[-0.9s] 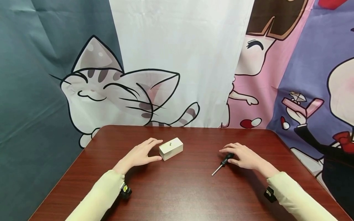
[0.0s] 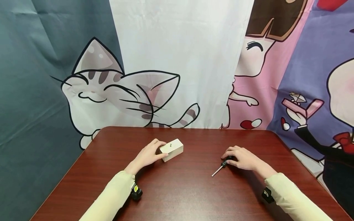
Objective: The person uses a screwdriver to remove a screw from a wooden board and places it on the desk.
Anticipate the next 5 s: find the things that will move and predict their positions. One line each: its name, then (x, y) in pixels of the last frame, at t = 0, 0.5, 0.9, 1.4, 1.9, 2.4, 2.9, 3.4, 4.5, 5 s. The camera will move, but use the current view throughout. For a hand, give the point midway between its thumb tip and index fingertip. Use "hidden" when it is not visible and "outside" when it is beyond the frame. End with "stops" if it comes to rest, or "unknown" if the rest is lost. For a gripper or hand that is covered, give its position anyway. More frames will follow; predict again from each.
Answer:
light wooden block with screw: (171, 150) (172, 150) (173, 154) (174, 157) (175, 159) (176, 159) (177, 160) (183, 164) (188, 168) (191, 170)
black-handled screwdriver: (224, 165) (225, 164) (224, 164) (225, 162) (226, 157) (222, 153) (217, 149) (207, 142) (198, 145) (200, 147)
left hand: (166, 150) (166, 151) (167, 154) (169, 157) (169, 158) (168, 159) (170, 159) (175, 163) (180, 166) (183, 168)
right hand: (225, 161) (227, 162) (229, 162) (230, 161) (230, 154) (225, 146) (219, 138) (210, 133) (202, 134) (202, 137)

